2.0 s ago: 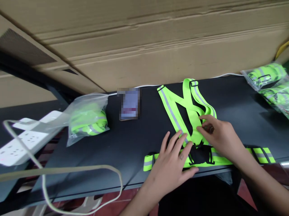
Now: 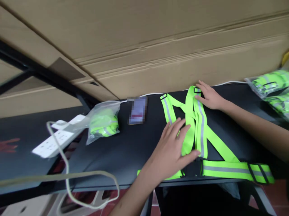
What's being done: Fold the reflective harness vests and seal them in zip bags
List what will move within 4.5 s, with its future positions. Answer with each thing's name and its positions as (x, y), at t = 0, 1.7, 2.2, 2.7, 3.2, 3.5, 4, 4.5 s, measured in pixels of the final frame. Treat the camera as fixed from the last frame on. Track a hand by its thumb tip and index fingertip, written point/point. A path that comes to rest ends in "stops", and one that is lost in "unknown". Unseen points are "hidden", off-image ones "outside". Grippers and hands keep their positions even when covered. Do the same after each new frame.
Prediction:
neon green reflective harness vest: (193, 133) (192, 133) (194, 130) (200, 129) (200, 129) (198, 130) (195, 128) (192, 128)
left hand: (200, 152)/(192, 126) (151, 167)/(153, 160) (151, 163)/(147, 145) (207, 163)/(206, 149) (198, 158)/(201, 154) (197, 158)/(206, 150) (198, 159)/(203, 156) (185, 159)/(188, 162)
right hand: (195, 97)/(196, 86) (255, 160)/(248, 146) (262, 157)/(258, 146) (255, 147)/(256, 138) (251, 142)/(256, 136) (242, 147)/(242, 139) (220, 150)/(206, 138) (198, 156)/(187, 148)

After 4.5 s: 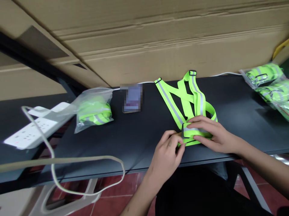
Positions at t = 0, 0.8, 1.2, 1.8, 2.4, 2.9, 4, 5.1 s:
neon green reflective harness vest: (191, 113) (190, 112) (191, 112) (191, 110) (193, 112) (194, 112) (197, 133) (198, 124)
left hand: (182, 142)/(185, 145) (186, 145)/(185, 139) (193, 144)/(191, 141) (198, 138)/(206, 125) (202, 146)/(205, 129) (196, 146)/(199, 131) (190, 174)/(196, 167) (192, 145)/(196, 131)
right hand: (196, 138)/(186, 130) (196, 143)/(185, 139) (212, 139)/(202, 138) (206, 129)/(204, 110) (207, 144)/(203, 127) (211, 141)/(201, 137) (225, 165)/(210, 159) (213, 153)/(209, 138)

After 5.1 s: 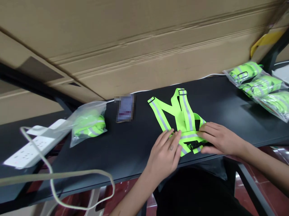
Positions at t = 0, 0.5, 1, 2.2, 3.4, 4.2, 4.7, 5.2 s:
neon green reflective harness vest: (185, 126) (181, 123) (176, 120) (175, 114) (178, 109) (178, 108) (176, 103) (179, 103)
left hand: (181, 147)/(183, 133) (177, 137)/(175, 141) (169, 125)/(166, 119) (171, 112)/(168, 118) (178, 119)/(173, 112) (177, 117)/(174, 113) (173, 97)/(170, 96) (178, 111)/(175, 101)
right hand: (200, 152)/(198, 137) (194, 136)/(194, 134) (186, 124)/(186, 120) (181, 110)/(183, 112) (186, 119)/(183, 111) (187, 116)/(184, 112) (181, 96)/(181, 95) (179, 109)/(176, 102)

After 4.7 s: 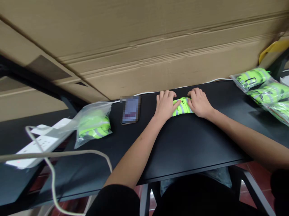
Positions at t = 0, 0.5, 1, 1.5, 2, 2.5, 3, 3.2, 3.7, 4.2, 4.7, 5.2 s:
neon green reflective harness vest: (182, 106) (186, 107) (187, 105) (180, 102) (178, 95) (179, 95) (181, 105) (183, 106) (186, 108) (192, 111) (203, 113) (210, 106)
clear plastic zip bag: (79, 115) (79, 115) (79, 115) (79, 115) (79, 115) (79, 115) (79, 115) (79, 115) (79, 115) (79, 115) (98, 103) (181, 116)
left hand: (180, 100)/(176, 99) (185, 115)/(182, 104) (191, 105)/(181, 110) (181, 96)/(180, 100) (183, 98)/(180, 100) (180, 101)/(184, 99) (170, 100)/(169, 94) (170, 99)/(171, 95) (175, 103)/(177, 99) (137, 104)/(134, 98) (102, 106)/(93, 108) (182, 134)/(179, 104)
right hand: (188, 100)/(188, 98) (187, 113)/(183, 105) (189, 84)/(186, 94) (191, 92)/(187, 86) (183, 102)/(190, 88) (186, 95)/(181, 93) (182, 97)/(184, 101) (182, 97)/(185, 103) (184, 98)/(187, 104) (191, 100)/(195, 107) (201, 103)/(206, 109) (208, 96)/(213, 103)

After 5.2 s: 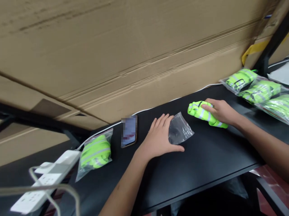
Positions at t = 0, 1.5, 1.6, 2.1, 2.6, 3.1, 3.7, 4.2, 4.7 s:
neon green reflective harness vest: (205, 114) (211, 122) (211, 124) (205, 123) (204, 126) (198, 133) (200, 135) (195, 125) (185, 124)
clear plastic zip bag: (178, 130) (177, 126) (179, 128) (176, 129) (176, 129) (171, 131) (170, 134) (168, 132) (161, 128)
left hand: (183, 148)/(175, 117) (191, 143)/(180, 114) (189, 141)/(180, 115) (182, 141)/(178, 120) (185, 142)/(176, 116) (194, 145)/(187, 119) (194, 142)/(186, 119) (197, 142)/(185, 118) (184, 133)/(177, 113)
right hand: (201, 106)/(208, 111) (201, 116)/(209, 120) (201, 116)/(209, 120) (198, 117)/(203, 119) (196, 122)/(203, 120) (188, 127)/(194, 125) (183, 127)/(194, 130) (186, 121)/(188, 120) (185, 125)/(182, 118)

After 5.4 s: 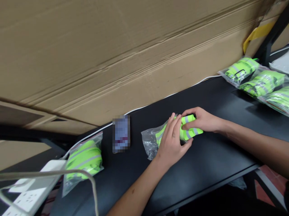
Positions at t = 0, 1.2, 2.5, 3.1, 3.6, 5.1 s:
neon green reflective harness vest: (183, 129) (177, 130) (174, 134) (179, 144) (172, 141) (172, 133)
clear plastic zip bag: (162, 138) (166, 132) (173, 131) (178, 144) (172, 139) (172, 132)
left hand: (189, 137)/(183, 116) (186, 133)/(178, 116) (175, 121)/(164, 114) (196, 163)/(164, 124) unknown
right hand: (183, 128)/(180, 122) (183, 127)/(180, 125) (183, 129)/(175, 120) (187, 149)/(175, 140) (184, 146)/(167, 144) (173, 169)/(170, 147)

